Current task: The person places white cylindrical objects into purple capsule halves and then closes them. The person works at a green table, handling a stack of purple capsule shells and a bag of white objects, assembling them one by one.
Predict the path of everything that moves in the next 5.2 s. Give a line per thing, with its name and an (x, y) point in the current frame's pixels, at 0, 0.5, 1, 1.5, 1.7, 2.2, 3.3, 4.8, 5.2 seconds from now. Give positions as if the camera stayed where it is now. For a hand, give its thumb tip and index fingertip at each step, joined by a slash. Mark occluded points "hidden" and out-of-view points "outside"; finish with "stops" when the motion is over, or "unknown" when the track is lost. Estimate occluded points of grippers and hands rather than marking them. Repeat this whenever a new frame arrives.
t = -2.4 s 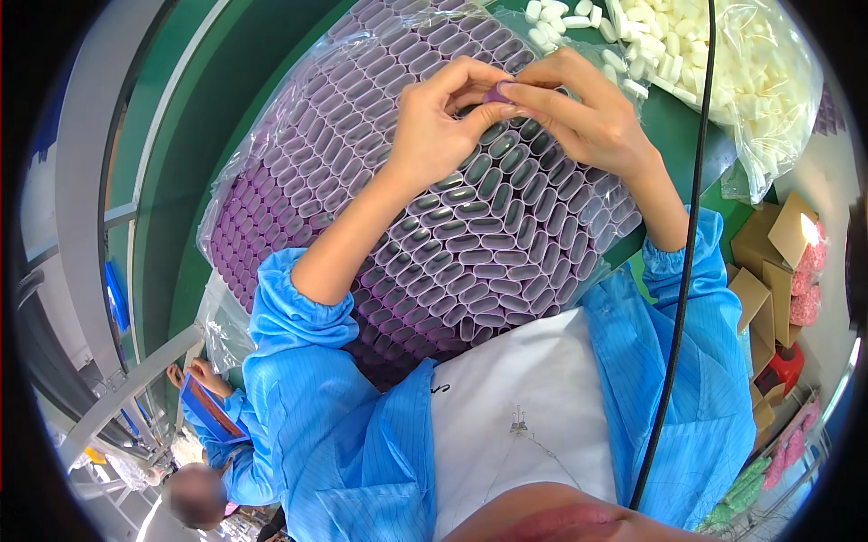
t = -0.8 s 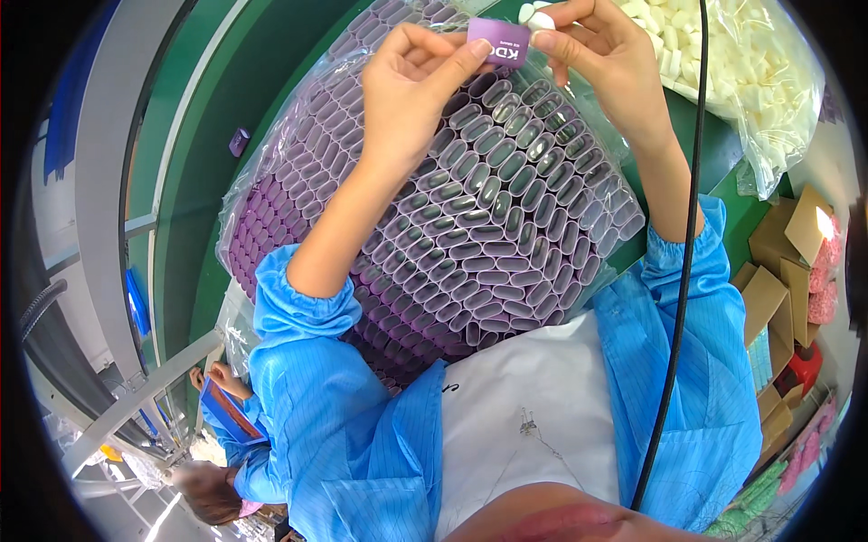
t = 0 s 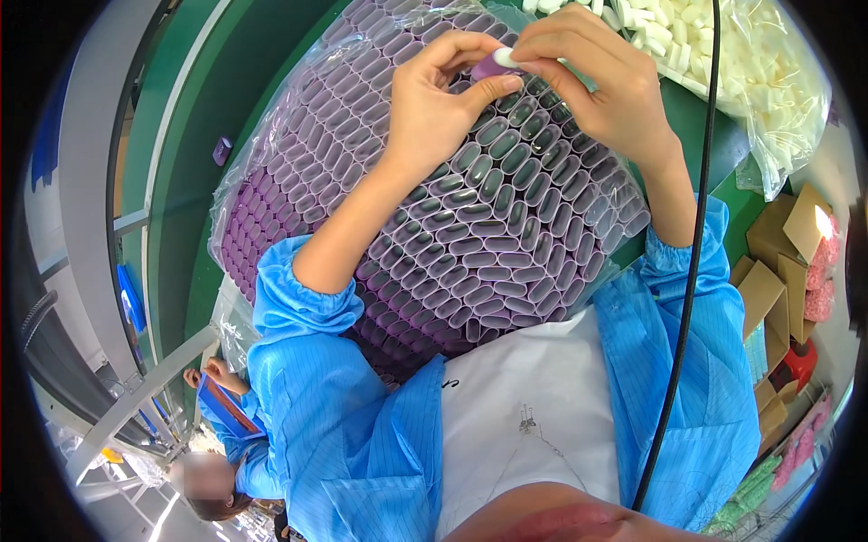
purple capsule shell: (491, 68) (484, 76) (487, 75) (500, 78) (501, 80) (505, 83) hidden (232, 130) (232, 130)
white oblong insert: (505, 57) (519, 72) (507, 68) (516, 76) (512, 76) (507, 79) hidden hidden hidden
left hand: (513, 81)/(501, 43) (512, 91)/(508, 57) (513, 91)/(506, 56) (512, 98)/(507, 55) (510, 100)/(508, 58) (508, 103)/(507, 61) (304, 27)/(293, 19) (524, 82)/(514, 40) (522, 84)/(513, 40)
right hand: (529, 61)/(523, 45) (541, 79)/(529, 61) (528, 79)/(516, 61) (545, 85)/(532, 68) (543, 87)/(537, 73) (526, 110)/(533, 87) (549, 34)/(548, 27) (550, 54)/(550, 40) (543, 79)/(549, 47)

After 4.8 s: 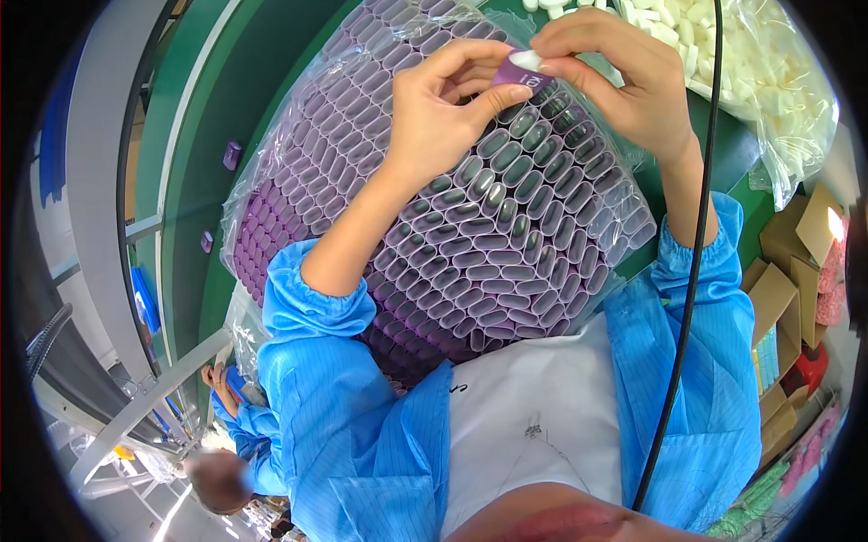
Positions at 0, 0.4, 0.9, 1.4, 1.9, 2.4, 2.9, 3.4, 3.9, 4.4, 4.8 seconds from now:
purple capsule shell: (521, 77) (520, 71) outside (227, 159) stops
purple capsule shell: hidden hidden hidden hidden (508, 45) (518, 40) (532, 32) (526, 55) (537, 62) (529, 63) (217, 78)
white oblong insert: hidden hidden hidden hidden hidden (594, 41) (550, 23) (537, 42) (539, 46) hidden hidden
left hand: (524, 93)/(513, 48) (522, 95)/(511, 49) (383, 19)/outside (223, 100)/(216, 90) (510, 53)/(479, 40) (507, 52)/(494, 37) (512, 51)/(500, 5) (525, 72)/(527, 33) (523, 78)/(529, 34) (528, 79)/(536, 33) (221, 71)/(220, 59)
right hand: (548, 64)/(547, 50) (541, 91)/(545, 58) (594, 27)/outside (571, 64)/(570, 50) (588, 98)/(571, 79) (599, 44)/(605, 34) (556, 39)/(545, 21) (551, 46)/(545, 32) (566, 59)/(560, 36) (550, 80)/(537, 45) (601, 1)/outside

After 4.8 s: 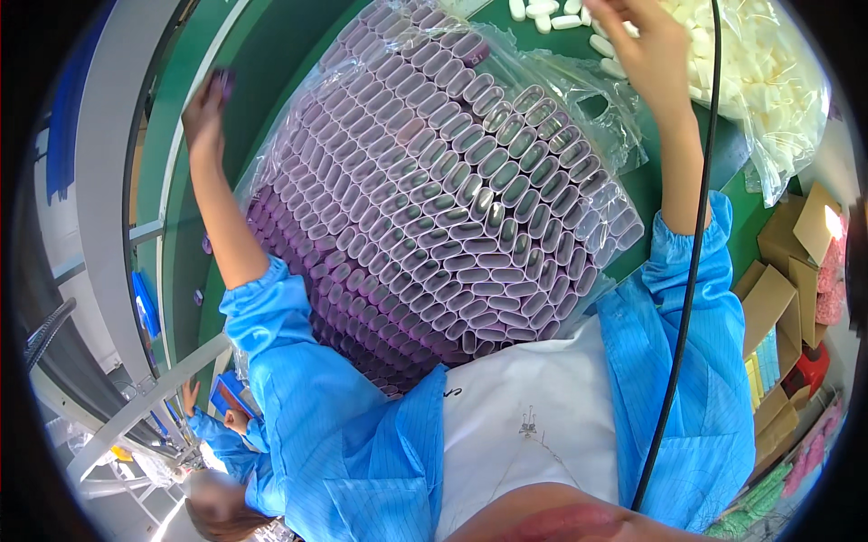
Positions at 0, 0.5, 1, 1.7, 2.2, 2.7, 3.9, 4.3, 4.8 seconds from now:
purple capsule shell: (224, 84) (190, 287) stops
purple capsule shell: hidden hidden (479, 21) (505, 62) (509, 65) (224, 125) (203, 243) stops
purple capsule shell: hidden hidden hidden hidden hidden hidden (498, 34) (502, 51) (504, 55)
white oblong insert: hidden hidden (544, 4) (520, 48) (518, 47) hidden hidden hidden hidden
white oblong insert: hidden hidden hidden hidden hidden hidden (530, 20) (526, 28) (522, 40)
left hand: (227, 77)/(226, 65) (352, 38)/(343, 29) (463, 23)/(455, 19) (514, 81)/(502, 39) (510, 78)/(500, 36) (225, 124)/(224, 112) (486, 48)/(468, 3) (507, 69)/(500, 28) (499, 64)/(498, 30)
right hand: (585, 9)/outside (539, 25)/(557, 15) (548, 11)/outside (528, 50)/(524, 44) (546, 61)/(537, 44) (566, 23)/(552, 12) (536, 35)/(531, 20) (533, 45)/(531, 30) (548, 56)/(539, 40)

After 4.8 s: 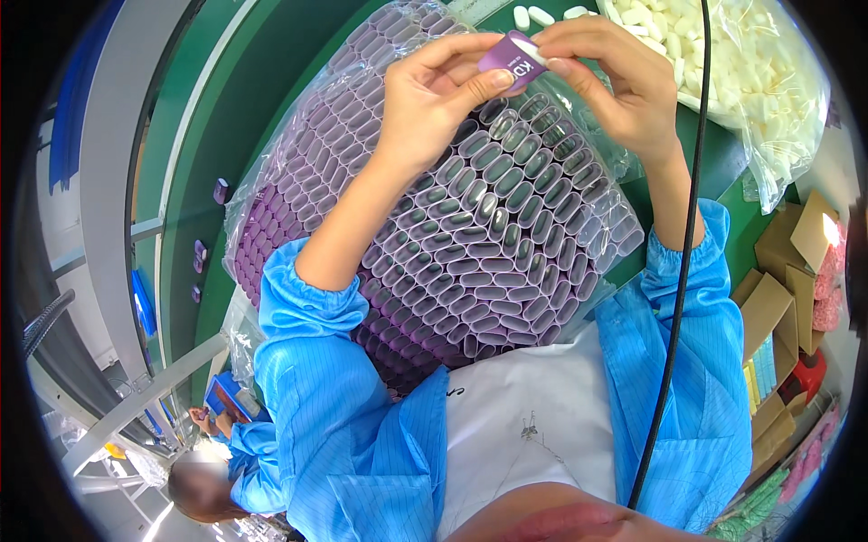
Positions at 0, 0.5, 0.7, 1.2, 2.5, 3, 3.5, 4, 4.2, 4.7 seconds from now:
purple capsule shell: (511, 64) (337, 7) (223, 134) (199, 226) stops
clear plastic wrap: (387, 51) (387, 51) (387, 51) (387, 51) (417, 37) (431, 26) (417, 21) (415, 6) (431, 11) (458, 16)
left hand: (504, 72)/(503, 39) (324, 24)/(324, 5) (222, 125)/(222, 117) (433, 57)/(420, 48) (426, 47)/(418, 32) (425, 11)/(426, 14) (329, 1)/(362, 6) (391, 8)/(381, 3) (395, 3)/(389, 6) (418, 4)/(408, 6)
right hand: (552, 65)/(545, 49) (588, 13)/(594, 11) (564, 17)/(581, 16) (558, 43)/(575, 37) (504, 22)/(510, 6) (450, 23)/(442, 11) (509, 0)/(501, 9) outside (432, 25)/(447, 3) (498, 38)/(510, 34)

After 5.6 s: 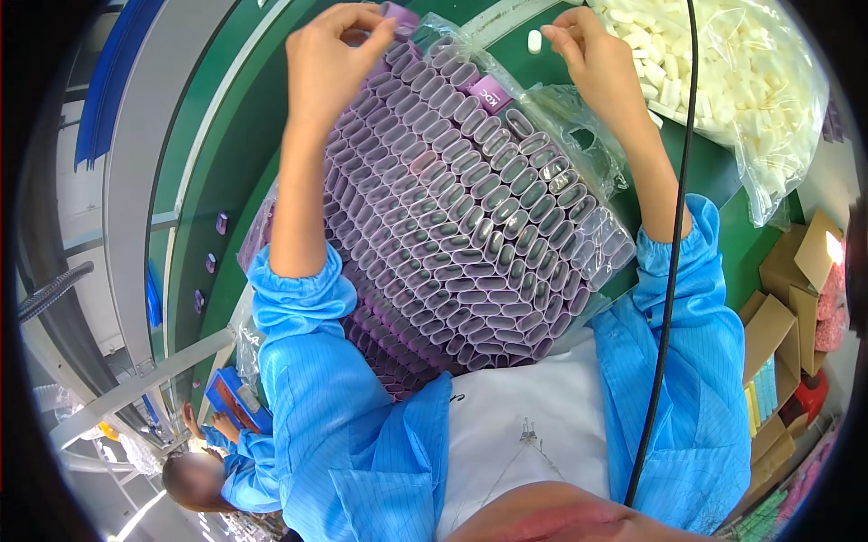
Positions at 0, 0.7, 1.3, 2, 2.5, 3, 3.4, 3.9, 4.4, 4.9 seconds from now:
purple capsule shell: (399, 19) (471, 84) (466, 93) (463, 91) (455, 93) (450, 88) (417, 76) (247, 175) (234, 197) (234, 197)
left hand: (397, 24)/(388, 28) (505, 95)/(501, 66) (507, 101)/(506, 75) (500, 97)/(502, 59) (500, 98)/(504, 58) (500, 85)/(505, 53) (440, 69)/(451, 39) (241, 165)/(230, 154) (452, 48)/(435, 45) (450, 39)/(440, 34)
right hand: (556, 39)/(560, 29) (509, 84)/(509, 65) (521, 95)/(507, 75) (518, 92)/(507, 77) (513, 100)/(496, 77) (508, 97)/(507, 71) (525, 78)/(526, 37) (533, 43)/(541, 31) (540, 47)/(539, 35) (536, 46)/(531, 33)

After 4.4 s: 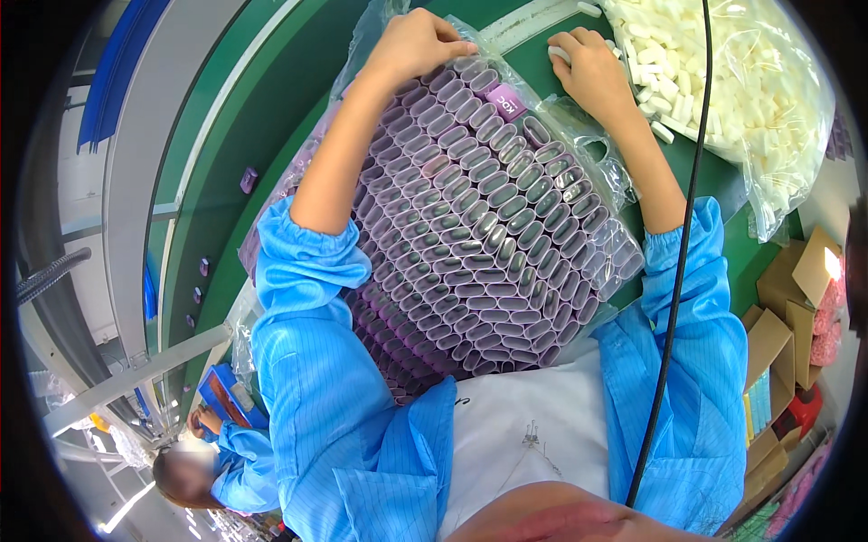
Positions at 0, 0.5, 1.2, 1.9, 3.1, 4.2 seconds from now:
purple capsule shell: hidden hidden (512, 68) (515, 82) (511, 87) (262, 159)
white oblong insert: (559, 54) (555, 52) (519, 58) (522, 68) hidden hidden
left hand: (470, 53)/(453, 49) (470, 44)/(459, 38) (492, 64)/(493, 40) (512, 85)/(510, 64) (509, 85)/(510, 64) (456, 64)/(454, 49)
right hand: (556, 57)/(556, 46) (553, 56)/(549, 43) (535, 63)/(530, 50) (539, 78)/(535, 65) (525, 99)/(519, 73) (629, 91)/(628, 85)

